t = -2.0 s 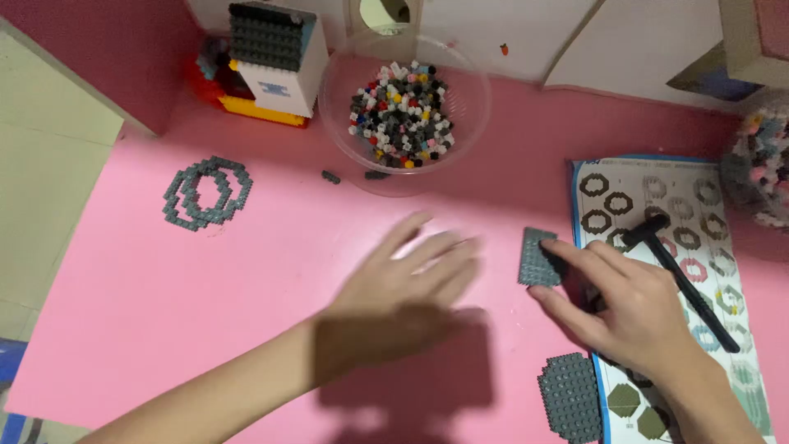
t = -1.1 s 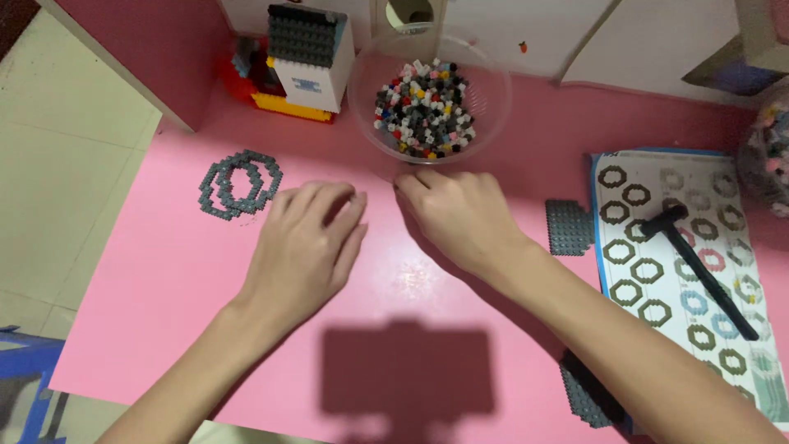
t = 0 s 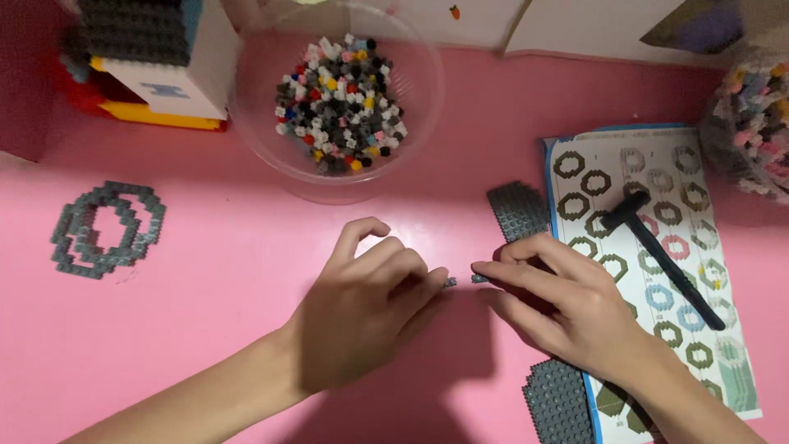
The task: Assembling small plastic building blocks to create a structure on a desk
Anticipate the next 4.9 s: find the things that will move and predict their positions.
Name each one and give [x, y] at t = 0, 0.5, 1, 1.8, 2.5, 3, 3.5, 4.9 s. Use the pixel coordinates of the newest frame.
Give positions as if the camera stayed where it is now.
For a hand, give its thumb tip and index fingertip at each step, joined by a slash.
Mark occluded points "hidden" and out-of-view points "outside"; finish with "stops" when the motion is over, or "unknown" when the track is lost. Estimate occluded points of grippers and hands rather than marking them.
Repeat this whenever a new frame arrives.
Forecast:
clear plastic bowl of small blocks: [339, 99] [339, 99] [339, 99] [339, 99] [339, 99] [325, 104] stops
gray building block strip: [450, 282] [448, 279] [450, 283] [447, 284] [442, 285] [457, 310] [460, 314] [464, 331]
small gray building block: [480, 279] [468, 277] [464, 281] [459, 282] [450, 283] hidden hidden hidden
left hand: [445, 285]/[445, 277] [435, 275]/[444, 268] [442, 276]/[436, 283] [431, 277]/[430, 286] [419, 270]/[425, 287] [429, 295]/[425, 318] [441, 292]/[426, 317] [440, 316]/[424, 339]
right hand: [491, 291]/[475, 266] [480, 286]/[469, 270] [478, 287]/[465, 271] [473, 285]/[467, 273] [465, 301]/[454, 276] [421, 131]/[419, 170] [441, 101]/[438, 196] [372, 213]/[311, 180]

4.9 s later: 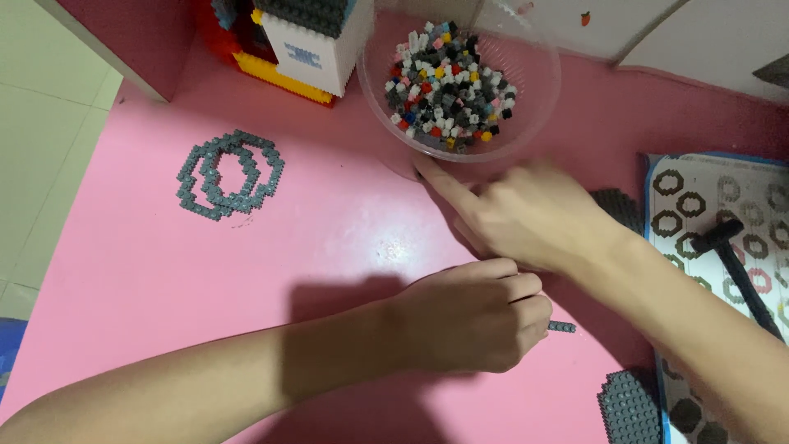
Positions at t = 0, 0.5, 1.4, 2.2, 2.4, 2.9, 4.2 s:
gray building block strip: [556, 326] [554, 303] [557, 288] [559, 299] stops
small gray building block: [419, 175] [563, 251] [588, 302] [590, 316] [583, 313] [575, 312] hidden
left hand: [530, 308]/[507, 329] [538, 290]/[520, 309] [531, 280]/[523, 290] [534, 293]/[521, 303] [534, 295]/[523, 303] [539, 293]/[519, 305] [540, 291]/[518, 312]
right hand: [469, 201]/[418, 160] [577, 260]/[567, 234] [585, 313]/[585, 287] [593, 328]/[588, 309] [583, 326]/[583, 302] [589, 327]/[582, 306] [577, 314]/[578, 301]

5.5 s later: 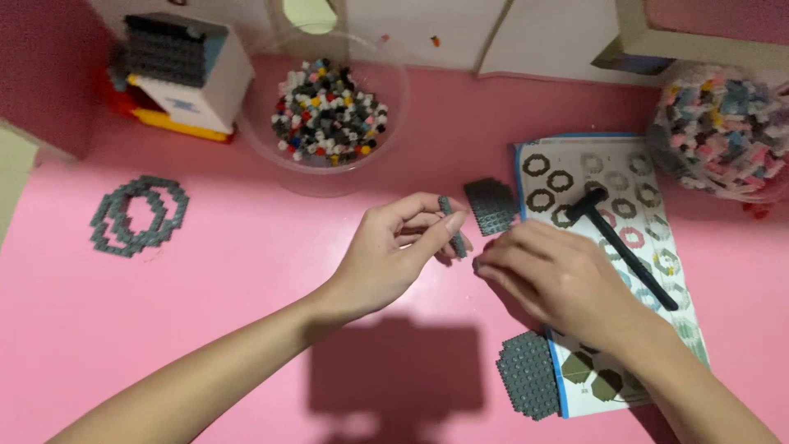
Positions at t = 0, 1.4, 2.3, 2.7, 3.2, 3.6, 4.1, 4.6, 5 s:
black toy hammer: [619, 242] [619, 242] [619, 242] [619, 242] [619, 242] [619, 242] [619, 242] [658, 267] [643, 332]
gray building block strip: [452, 227] [468, 277] [468, 277] [465, 279] [468, 277] [473, 259] [486, 289] [473, 274] [476, 277]
left hand: [460, 220]/[467, 222] [474, 276]/[471, 297] [469, 278]/[463, 299] [466, 283]/[449, 304] [467, 284]/[466, 298] [472, 279]/[456, 288] [468, 277]/[469, 284] [455, 266]/[464, 268] [444, 283]/[451, 280]
right hand: [479, 272]/[480, 263] [482, 253]/[478, 273] [479, 255]/[478, 275] [479, 261]/[476, 265] [480, 260]/[479, 265] [494, 262]/[489, 247] [642, 285]/[664, 263] [702, 326]/[710, 346] [672, 414]/[668, 397]

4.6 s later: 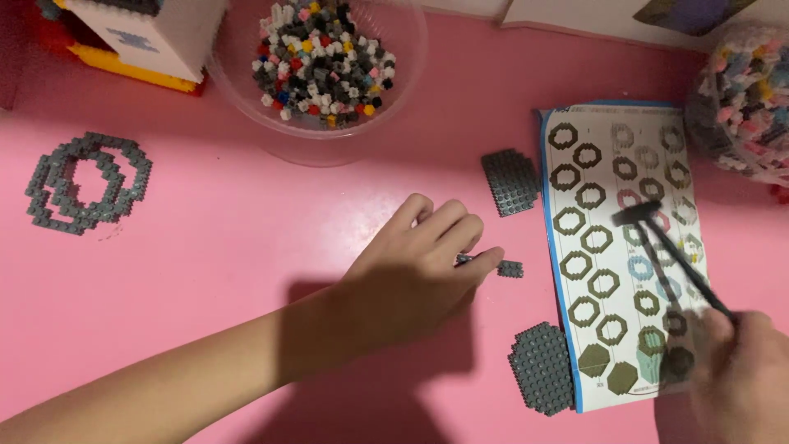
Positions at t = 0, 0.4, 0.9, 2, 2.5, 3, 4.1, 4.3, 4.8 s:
black toy hammer: [676, 254] [648, 318] [629, 357] [629, 268] stops
gray building block strip: [496, 265] [499, 269] [496, 266] [511, 302] [480, 224] [469, 221] stops
left hand: [474, 254]/[485, 258] [461, 274]/[469, 271] [464, 274]/[478, 266] [491, 293]/[500, 297] [485, 231]/[496, 221] [482, 228]/[489, 213] [473, 224]/[471, 213] stops
right hand: [714, 316]/[718, 335] [668, 398]/[664, 380] [633, 428]/[640, 417] outside [767, 120]/[762, 111] outside outside outside outside

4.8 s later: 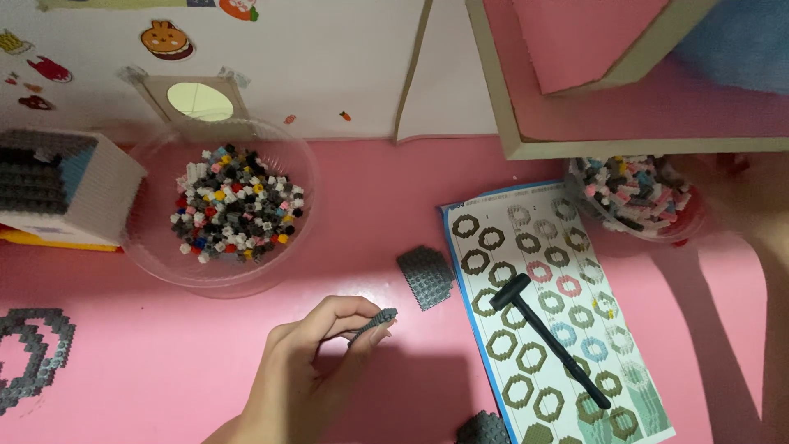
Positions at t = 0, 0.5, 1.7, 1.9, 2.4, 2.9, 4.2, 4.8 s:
gray building block strip: [376, 322] [377, 321] [368, 311] [366, 317] [374, 319] [374, 331] [370, 335] [370, 337]
small gray building block: hidden hidden [382, 311] [385, 312] [390, 314] [388, 324] [384, 327] [385, 331]
left hand: [381, 331]/[382, 320] [381, 332]/[380, 321] [365, 319]/[378, 305] [367, 328]/[380, 314] [370, 331]/[385, 318] [362, 322]/[393, 313] [361, 325]/[380, 326] [361, 329]/[386, 325]
right hand: [667, 158]/[684, 130] [670, 163]/[677, 156] [391, 327]/[384, 325] [391, 329]/[386, 327] [390, 337]/[391, 325] [391, 341]/[386, 326] [387, 338]/[382, 324] [390, 345]/[383, 332]

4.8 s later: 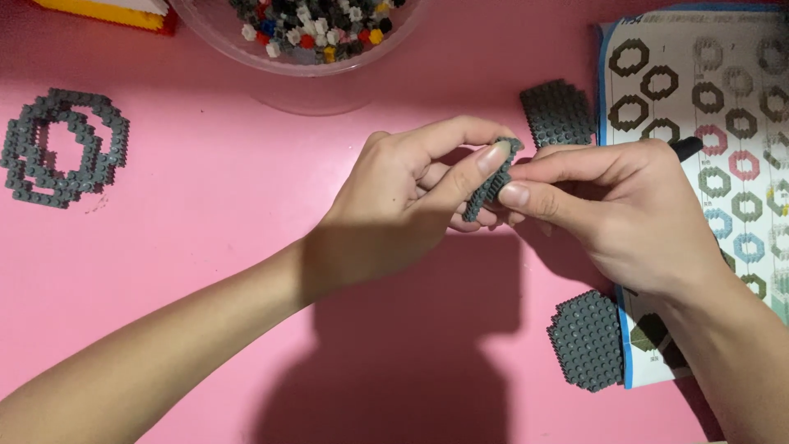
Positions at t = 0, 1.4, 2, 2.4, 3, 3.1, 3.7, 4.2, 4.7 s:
gray building block strip: [491, 180] [495, 173] [492, 172] [491, 173] [491, 173] [490, 173] [487, 168] [488, 167] [510, 159]
left hand: [501, 158]/[524, 163] [502, 155]/[528, 160] [497, 154]/[530, 174] [500, 157]/[529, 174] [500, 155]/[530, 179] [500, 154]/[525, 188] [502, 149]/[500, 203] [508, 144]/[521, 193] [513, 159]/[525, 127]
right hand: [506, 198]/[497, 181] [504, 189]/[506, 181] [501, 185]/[504, 181] [502, 184]/[504, 176] [502, 185]/[500, 180] [501, 182]/[503, 177] [492, 177]/[496, 178] [494, 171]/[496, 179] [516, 171]/[518, 167]

